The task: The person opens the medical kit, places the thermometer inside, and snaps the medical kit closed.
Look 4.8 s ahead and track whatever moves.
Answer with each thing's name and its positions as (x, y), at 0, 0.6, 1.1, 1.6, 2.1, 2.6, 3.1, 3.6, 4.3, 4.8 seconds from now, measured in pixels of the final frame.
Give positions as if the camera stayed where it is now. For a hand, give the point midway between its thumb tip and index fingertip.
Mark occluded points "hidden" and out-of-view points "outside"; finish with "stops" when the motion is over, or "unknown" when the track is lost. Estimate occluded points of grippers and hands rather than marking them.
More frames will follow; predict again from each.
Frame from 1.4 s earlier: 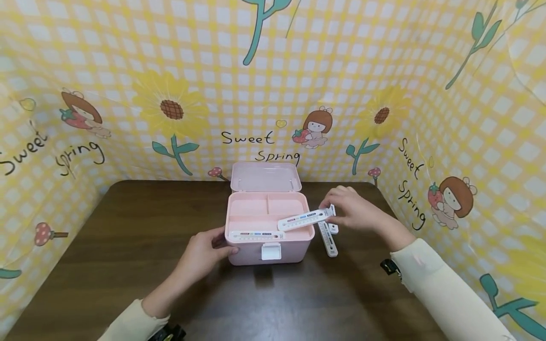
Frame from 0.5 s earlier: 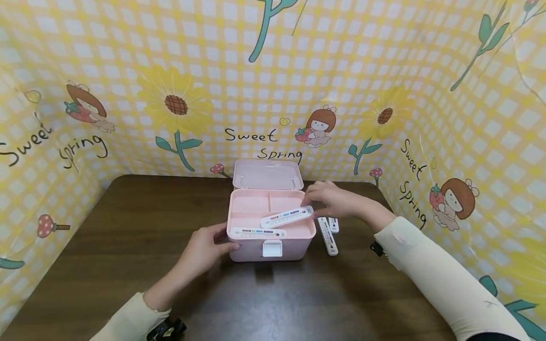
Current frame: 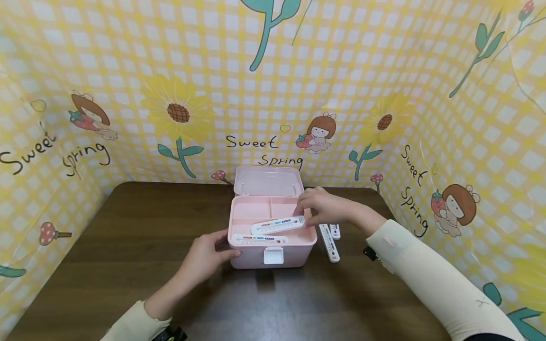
thermometer in white case: (278, 225) (268, 227) (260, 229) stops
right hand: (290, 221) (281, 225) (274, 229) (275, 229) (282, 224) (300, 217) (313, 224) (320, 235) (325, 244) (323, 249)

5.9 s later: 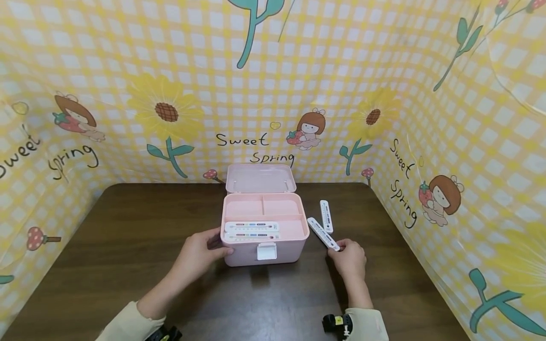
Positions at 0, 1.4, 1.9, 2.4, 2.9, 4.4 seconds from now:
thermometer in white case: (323, 234) (327, 219) (309, 223) (295, 227) (287, 227) (268, 231)
right hand: (324, 246) (335, 231) (320, 227) (307, 227) (298, 223) (281, 229)

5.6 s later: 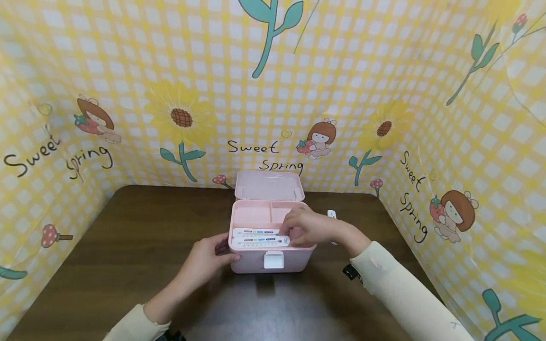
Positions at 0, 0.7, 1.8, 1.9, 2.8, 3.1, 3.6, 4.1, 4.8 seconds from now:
right hand: (276, 241) (274, 239) (318, 209) (321, 210) (325, 228) (324, 233) (323, 238) (332, 235) (339, 226)

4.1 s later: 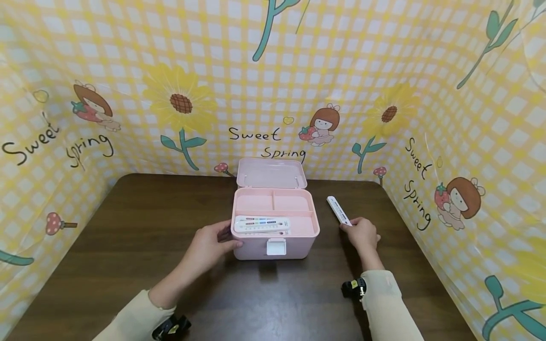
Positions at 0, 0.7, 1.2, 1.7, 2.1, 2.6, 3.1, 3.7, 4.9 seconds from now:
thermometer in white case: (339, 211) (340, 205) (336, 209) (331, 216) (326, 219) (321, 222) (313, 222) (305, 222) (282, 225)
right hand: (334, 224) (342, 215) (341, 216) (337, 219) (333, 218) (328, 218) (320, 217) (313, 217) (294, 222)

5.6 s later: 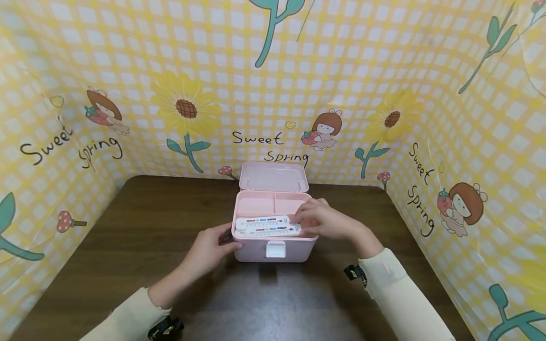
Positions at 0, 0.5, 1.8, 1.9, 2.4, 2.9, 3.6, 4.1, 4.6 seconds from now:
thermometer in white case: (274, 230) (266, 231) stops
left hand: (234, 233) (233, 233) (228, 225) (228, 223) (225, 204) (227, 190) (233, 188) stops
right hand: (287, 228) (281, 231) (282, 231) (282, 231) (291, 215) (301, 193) stops

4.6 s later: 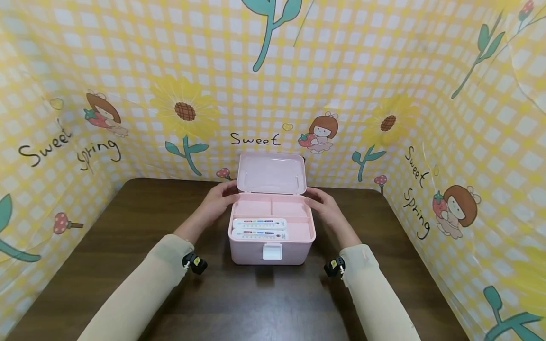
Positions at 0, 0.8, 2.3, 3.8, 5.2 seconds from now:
pink medical kit box: (271, 225) (272, 224) (273, 225) (273, 214) (274, 205)
left hand: (231, 187) (231, 186) (227, 191) (231, 209) (238, 207)
right hand: (296, 193) (297, 191) (306, 197) (299, 213) (295, 210)

